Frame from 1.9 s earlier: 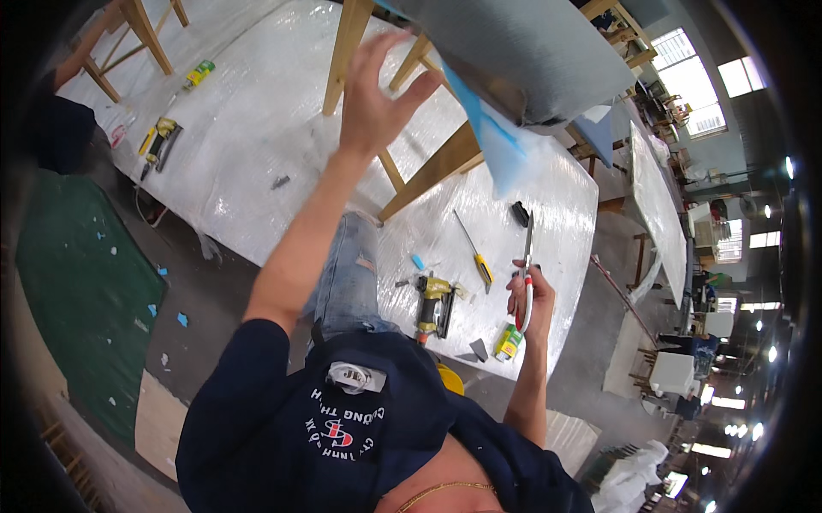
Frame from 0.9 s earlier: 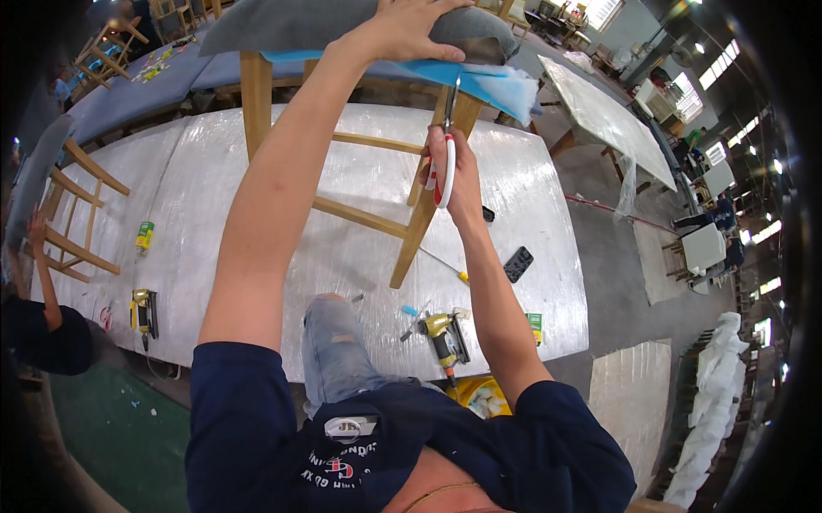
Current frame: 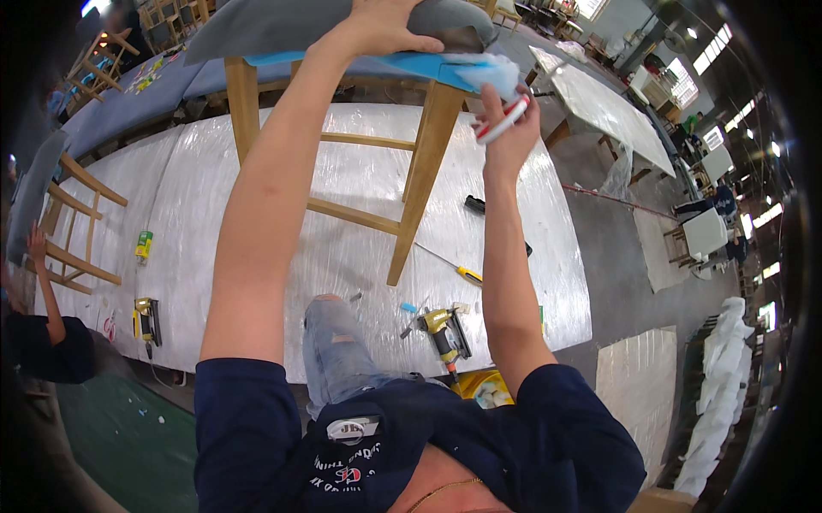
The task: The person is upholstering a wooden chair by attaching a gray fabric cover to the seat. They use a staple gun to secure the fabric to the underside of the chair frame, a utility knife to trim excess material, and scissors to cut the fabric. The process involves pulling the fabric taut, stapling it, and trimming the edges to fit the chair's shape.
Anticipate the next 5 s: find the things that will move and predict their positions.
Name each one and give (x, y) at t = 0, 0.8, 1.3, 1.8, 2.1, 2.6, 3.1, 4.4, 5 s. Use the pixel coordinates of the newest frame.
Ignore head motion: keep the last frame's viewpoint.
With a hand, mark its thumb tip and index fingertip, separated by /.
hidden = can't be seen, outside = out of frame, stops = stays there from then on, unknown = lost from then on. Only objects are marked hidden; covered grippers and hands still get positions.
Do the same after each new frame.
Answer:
wooden chair with gray fabric cover: (340, 45) (352, 40) (342, 50) (335, 52) (332, 54) (331, 59) (344, 52) (329, 31) (344, 39)
red and white scissors: (495, 113) (558, 370) (562, 174) (548, 109) (535, 93) (526, 91) (554, 169) (451, 287) (451, 287)
blue and white padding scrap: (497, 74) (552, 362) (526, 370) stops
right hand: (486, 90)/(510, 88) (571, 350)/(556, 361) (548, 175)/(543, 158) (536, 114)/(531, 93) (527, 101)/(522, 84) (521, 101)/(517, 84) (530, 169)/(519, 156) (412, 108)/(417, 102) (466, 62)/(447, 65)

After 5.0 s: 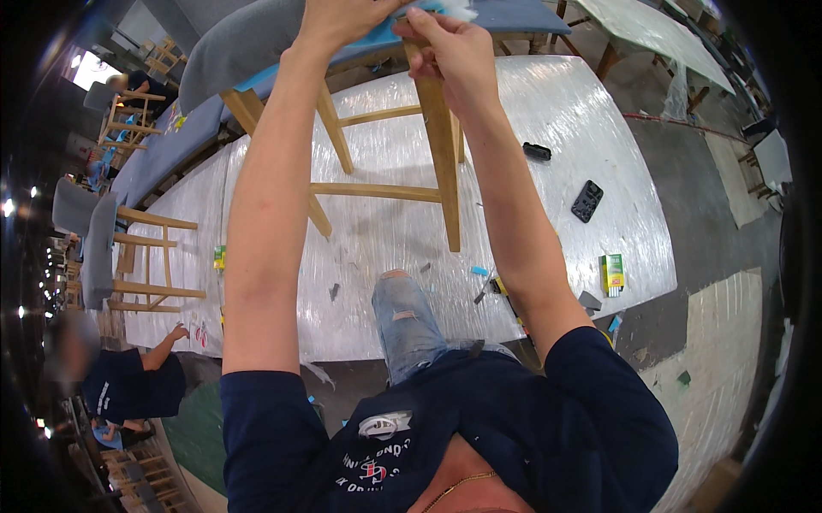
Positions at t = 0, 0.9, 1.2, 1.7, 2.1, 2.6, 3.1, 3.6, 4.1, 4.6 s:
wooden chair with gray fabric cover: (289, 45) (287, 40) (291, 40) (296, 33) (297, 33) (329, 44) (331, 97) (325, 129) (329, 111) (309, 105)
left hand: outside outside outside outside outside (448, 77)/(421, 19) (422, 157)/(431, 122) (426, 199)/(419, 196) (375, 212)/(367, 206) (300, 155)/(295, 123)
right hand: (416, 11)/(407, 22) (401, 13)/(398, 24) (402, 4)/(397, 20) (434, 4)/(432, 17) (435, 7)/(428, 20) (447, 126)/(422, 144) (460, 171)/(448, 179) (464, 148)/(466, 177) (472, 172)/(466, 191) outside

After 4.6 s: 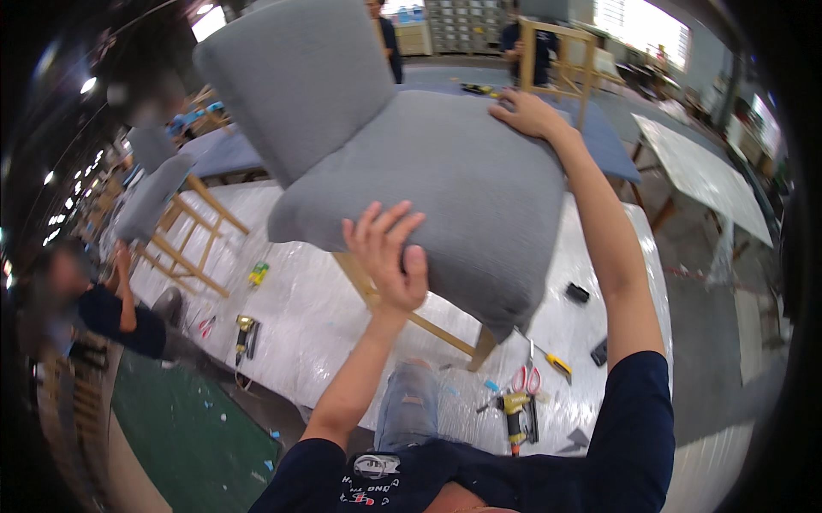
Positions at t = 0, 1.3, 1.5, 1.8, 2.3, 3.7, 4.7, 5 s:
wooden chair with gray fabric cover: (424, 199) (437, 160) (395, 167) (380, 177) (388, 193) (390, 201) (357, 201) (385, 199)
left hand: (416, 245)/(418, 215) (446, 156)/(421, 130) (355, 157)/(351, 143) (370, 161)/(370, 154) (446, 201)/(439, 154) (417, 254)/(428, 271) (422, 248)/(429, 269) (426, 252)/(433, 268)
right hand: (494, 103)/(505, 98) (539, 127)/(545, 132) (478, 150)/(483, 149) (452, 201)/(455, 186) (448, 230)/(439, 260) (447, 256)/(439, 280) (397, 157)/(393, 129) (447, 172)/(433, 151)

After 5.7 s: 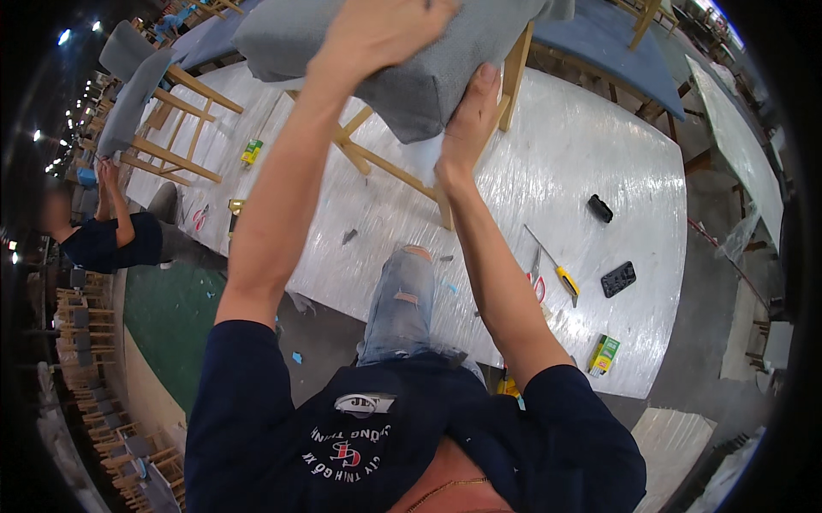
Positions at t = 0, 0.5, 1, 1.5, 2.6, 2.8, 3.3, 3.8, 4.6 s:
wooden chair with gray fabric cover: (392, 58) (396, 49) (397, 36) (398, 33) (384, 54) (381, 61) (387, 57) (399, 63) (384, 49)
left hand: (452, 1)/outside (473, 36)/(452, 5) (457, 65)/(413, 3) (478, 88)/(495, 29) (373, 89)/(374, 59) (390, 105)/(366, 52) (398, 141)/(296, 53) (398, 160)/(407, 119) (384, 132)/(380, 123)
right hand: (492, 70)/(475, 51) (482, 68)/(486, 51) (484, 71)/(480, 52) (496, 73)/(494, 53) (417, 120)/(452, 93) (393, 194)/(415, 171) (341, 189)/(359, 206) (460, 273)/(456, 263) (383, 133)/(398, 120)

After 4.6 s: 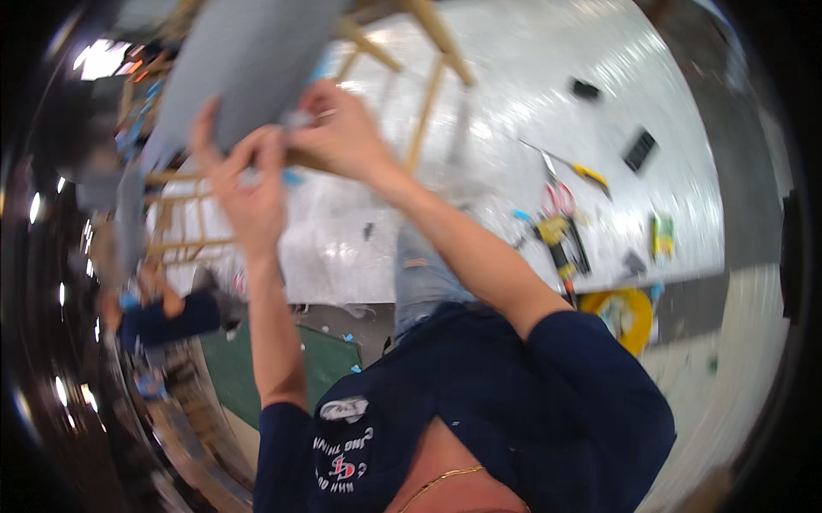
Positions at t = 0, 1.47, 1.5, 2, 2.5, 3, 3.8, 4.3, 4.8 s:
wooden chair with gray fabric cover: (250, 71) (260, 89) (258, 88) (263, 90) (260, 66) (249, 59) (226, 78) stops
yellow-handled screwdriver: (575, 168) (443, 148) (440, 148) (418, 155) (366, 125) (378, 95) (396, 108) (402, 109) (379, 97)
left hand: (283, 129)/(279, 125) (296, 128)/(286, 126) (296, 128)/(286, 126) (304, 134)/(293, 132) (309, 138)/(290, 125) (269, 99)/(233, 89) (260, 95)/(219, 96) (273, 102)/(229, 96) (269, 110)/(250, 100)
right hand: (297, 130)/(308, 112) (452, 157)/(449, 149) (449, 157)/(445, 149) (425, 162)/(422, 154) (373, 136)/(368, 126) (380, 108)/(375, 95) (406, 114)/(408, 110) (412, 119)/(412, 112) (372, 112)/(371, 103)

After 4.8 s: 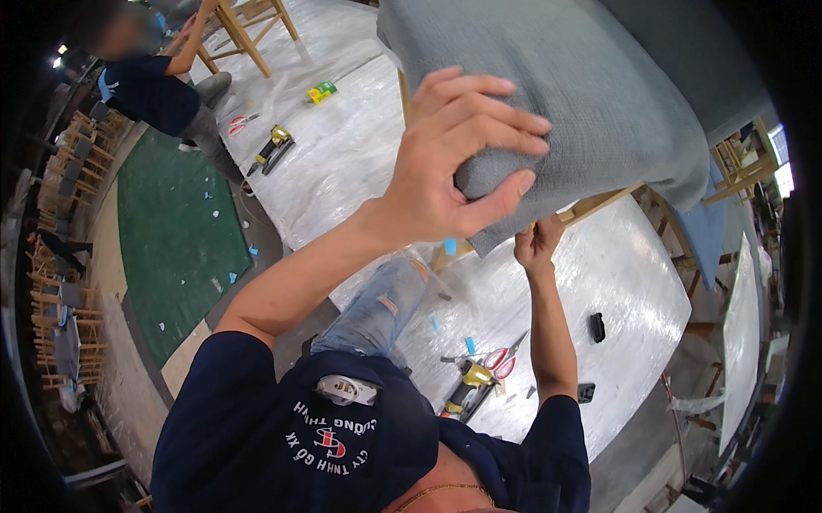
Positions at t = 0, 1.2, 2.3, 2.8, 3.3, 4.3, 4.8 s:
wooden chair with gray fabric cover: (546, 109) (529, 97) (516, 91) (550, 95) (551, 98) (551, 106) (558, 114)
yellow-handled screwdriver: (534, 227) (560, 239) (555, 251) (519, 248) (497, 257) (547, 230) (552, 245)
left hand: (518, 179)/(529, 158) (538, 179)/(507, 92) (542, 181)/(512, 105) (531, 180)/(513, 123) (531, 181)/(515, 124) (529, 177)/(512, 122) (527, 175)/(506, 102)
right hand: (514, 223)/(519, 211) (553, 242)/(555, 242) (549, 253)/(545, 260) (512, 248)/(513, 246) (490, 260)/(486, 263) (538, 228)/(543, 228) (541, 248)/(544, 249)

